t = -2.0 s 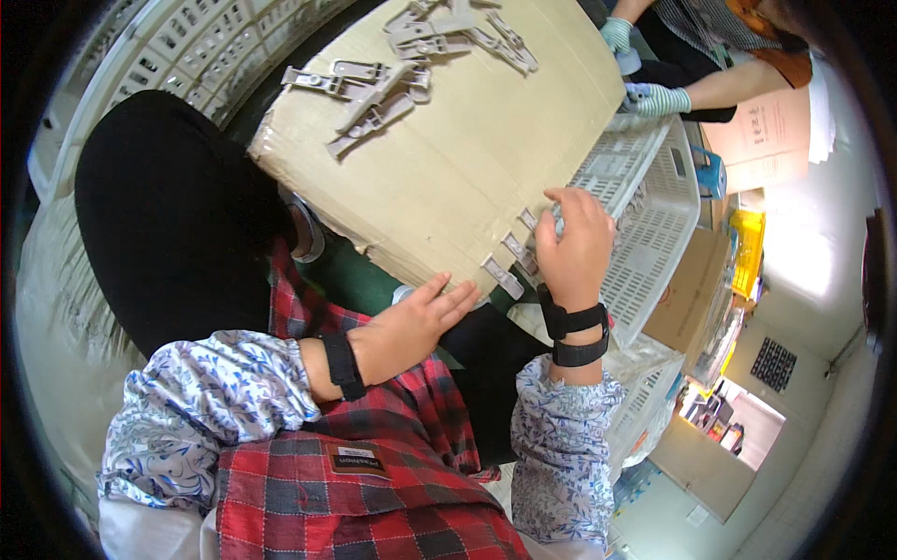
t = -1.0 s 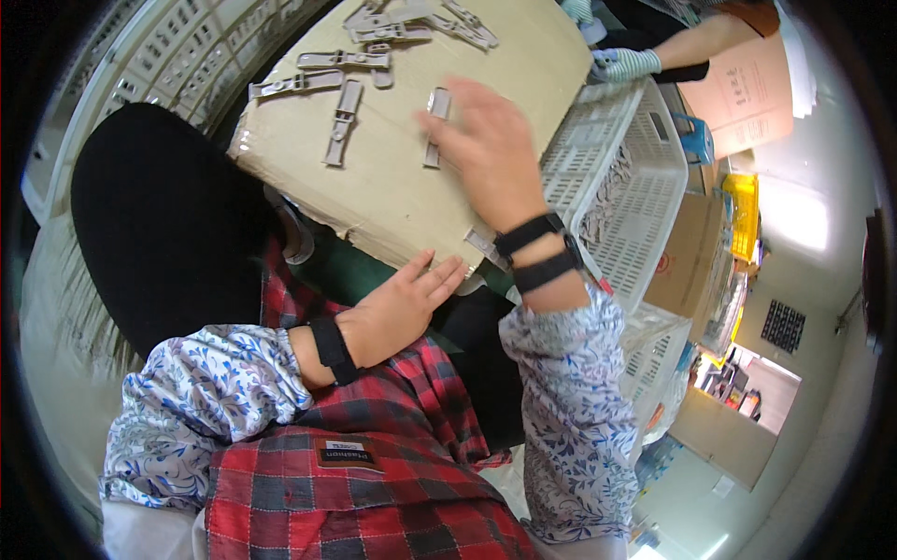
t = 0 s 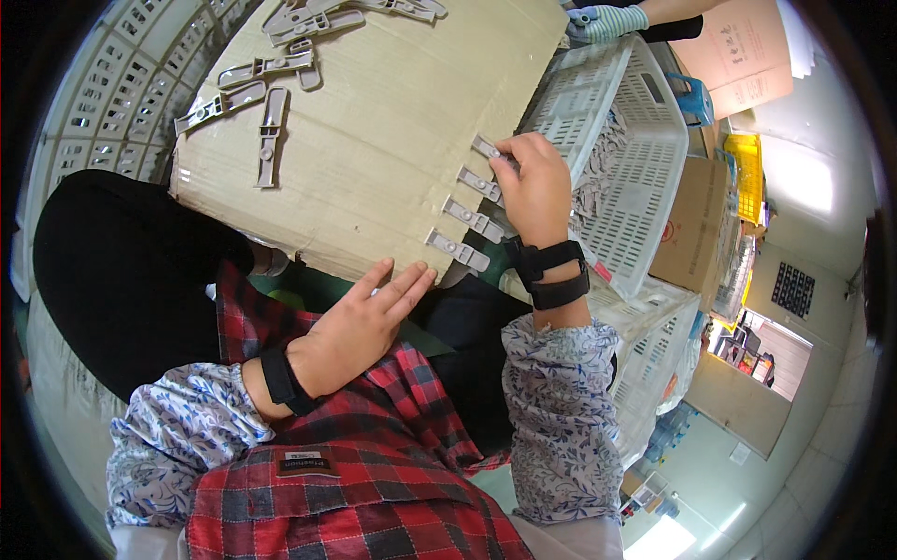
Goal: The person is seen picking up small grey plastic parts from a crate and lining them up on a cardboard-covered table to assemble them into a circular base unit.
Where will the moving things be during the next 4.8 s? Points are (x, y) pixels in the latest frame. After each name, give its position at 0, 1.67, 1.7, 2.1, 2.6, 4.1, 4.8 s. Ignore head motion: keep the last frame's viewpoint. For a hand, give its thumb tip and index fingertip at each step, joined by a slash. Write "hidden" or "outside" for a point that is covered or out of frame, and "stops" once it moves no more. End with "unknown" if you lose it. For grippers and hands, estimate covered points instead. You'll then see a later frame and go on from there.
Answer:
grey plastic clip: (493, 153) (505, 135) stops
grey plastic clip: (271, 137) (531, 137) (528, 137) (502, 130) (500, 129) hidden hidden
grey plastic clip: (264, 69) (264, 69) (264, 69) (264, 69) (264, 69) (300, 98) (462, 128)
right hand: (496, 162)/(504, 153) (520, 141)/(526, 129) (529, 140)/(534, 129) (501, 137)/(507, 128) (503, 135)/(509, 125) (332, 103)/(316, 84) (458, 138)/(459, 124)

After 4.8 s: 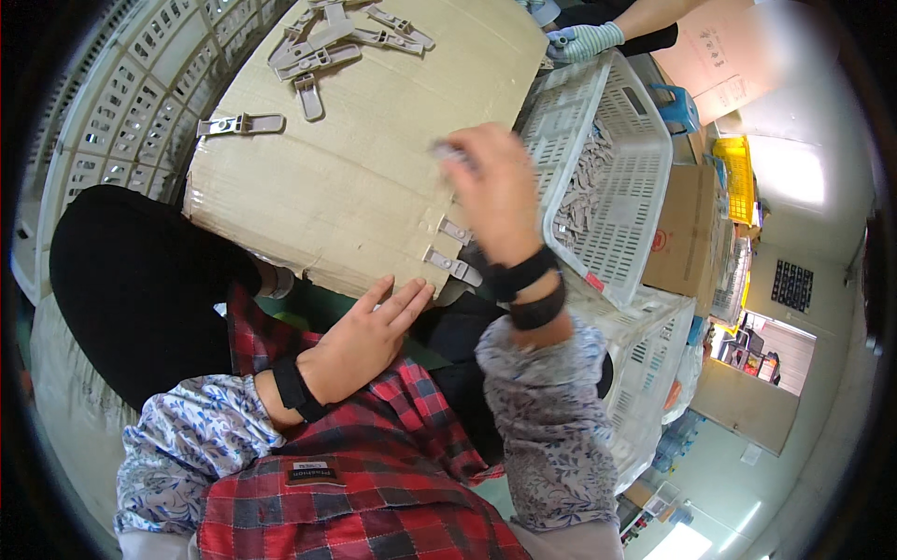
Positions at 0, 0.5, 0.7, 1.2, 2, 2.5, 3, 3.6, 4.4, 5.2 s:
grey plastic clip: (454, 153) (502, 127) (501, 128) (497, 129) (510, 140) stops
round base with metal rod: hidden hidden hidden hidden hidden hidden hidden (580, 306) (449, 253) (451, 249)
left hand: (394, 336)/(419, 301) (393, 340)/(419, 304) (394, 340)/(420, 304) (391, 341)/(419, 304) (374, 335)/(369, 324) (359, 335)/(383, 300) (391, 331)/(422, 294) (395, 329)/(415, 301) (407, 336)/(423, 306) (417, 340)/(428, 316)
right hand: (451, 163)/(451, 149) (508, 132)/(500, 122) (508, 133)/(500, 123) (501, 135)/(496, 126) (678, 293)/(663, 260) (532, 265)/(539, 251) (439, 244)/(445, 224) (570, 341)/(612, 288) (448, 278)/(462, 227) (448, 274)/(462, 221)

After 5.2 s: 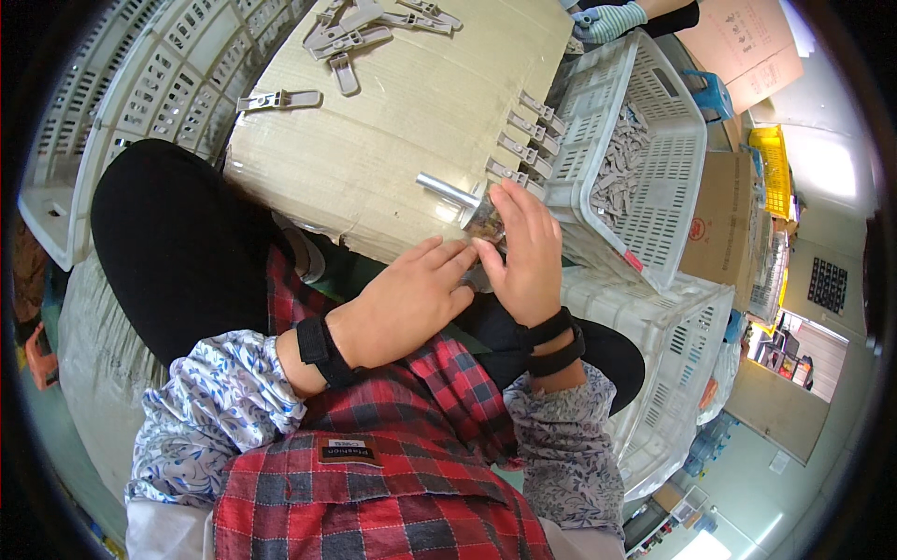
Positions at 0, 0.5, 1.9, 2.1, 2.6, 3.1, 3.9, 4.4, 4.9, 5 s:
round base with metal rod: (486, 217) (491, 217) (505, 189) (514, 184) (520, 178) (518, 183) (527, 151) (534, 136) (537, 128) (539, 127)
left hand: (452, 308)/(463, 285) (470, 305)/(478, 283) (498, 206)/(497, 155) (503, 196)/(497, 155) (517, 181)/(491, 163) (523, 173)/(491, 158) (510, 175)/(525, 117) (521, 146)/(520, 104) (534, 116)/(515, 84) (519, 85)/(506, 53)
right hand: (484, 244)/(496, 188) (486, 236)/(501, 189) (489, 219)/(507, 162) (497, 211)/(517, 149) (502, 210)/(532, 147) (509, 208)/(531, 151) (532, 154)/(534, 123) (534, 174)/(548, 114) (546, 153)/(554, 101) (549, 149)/(558, 101)

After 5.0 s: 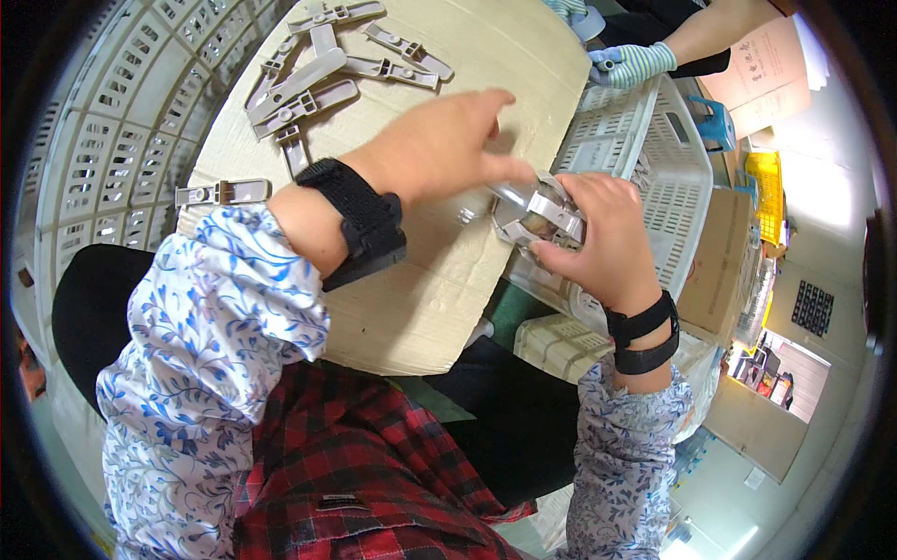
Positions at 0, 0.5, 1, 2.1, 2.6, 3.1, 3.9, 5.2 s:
round base with metal rod: (534, 214) (565, 218) (561, 183) (392, 373) (405, 380) (410, 348) (465, 294) (520, 161)
left hand: (516, 162)/(505, 111) (525, 250)/(586, 195) (518, 185)/(557, 149) (374, 402)/(399, 333) (370, 401)/(426, 365) (398, 353)/(427, 302) (432, 303)/(476, 231) (483, 178)/(533, 118)
right hand: (542, 241)/(562, 183) (547, 225)/(547, 175) (545, 199)/(564, 146) (403, 399)/(420, 364) (407, 399)/(420, 338) (410, 399)/(433, 350) (455, 352)/(484, 287) (515, 190)/(546, 147)

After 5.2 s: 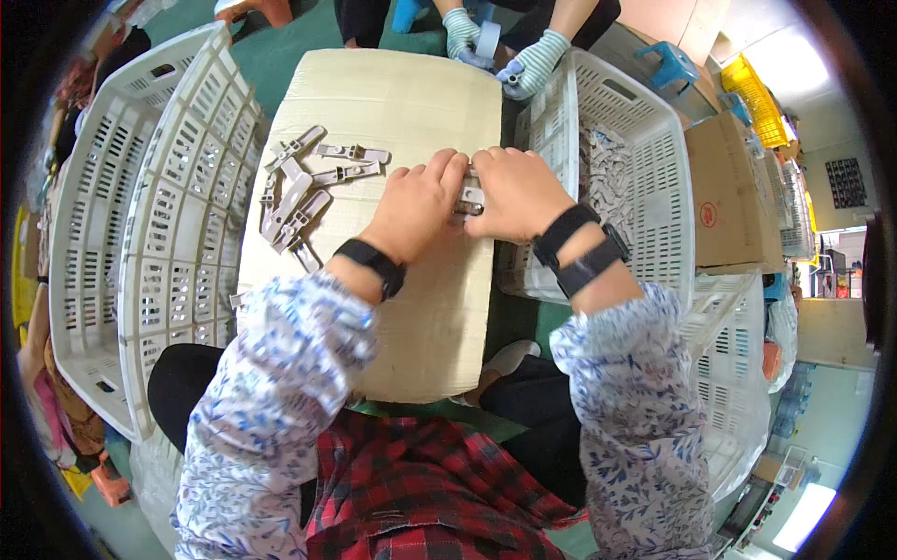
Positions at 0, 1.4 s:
round base with metal rod: (469, 196) (471, 325)
left hand: (450, 222)/(462, 158) (430, 349)/(465, 296)
right hand: (475, 220)/(485, 175) (464, 308)/(461, 281)

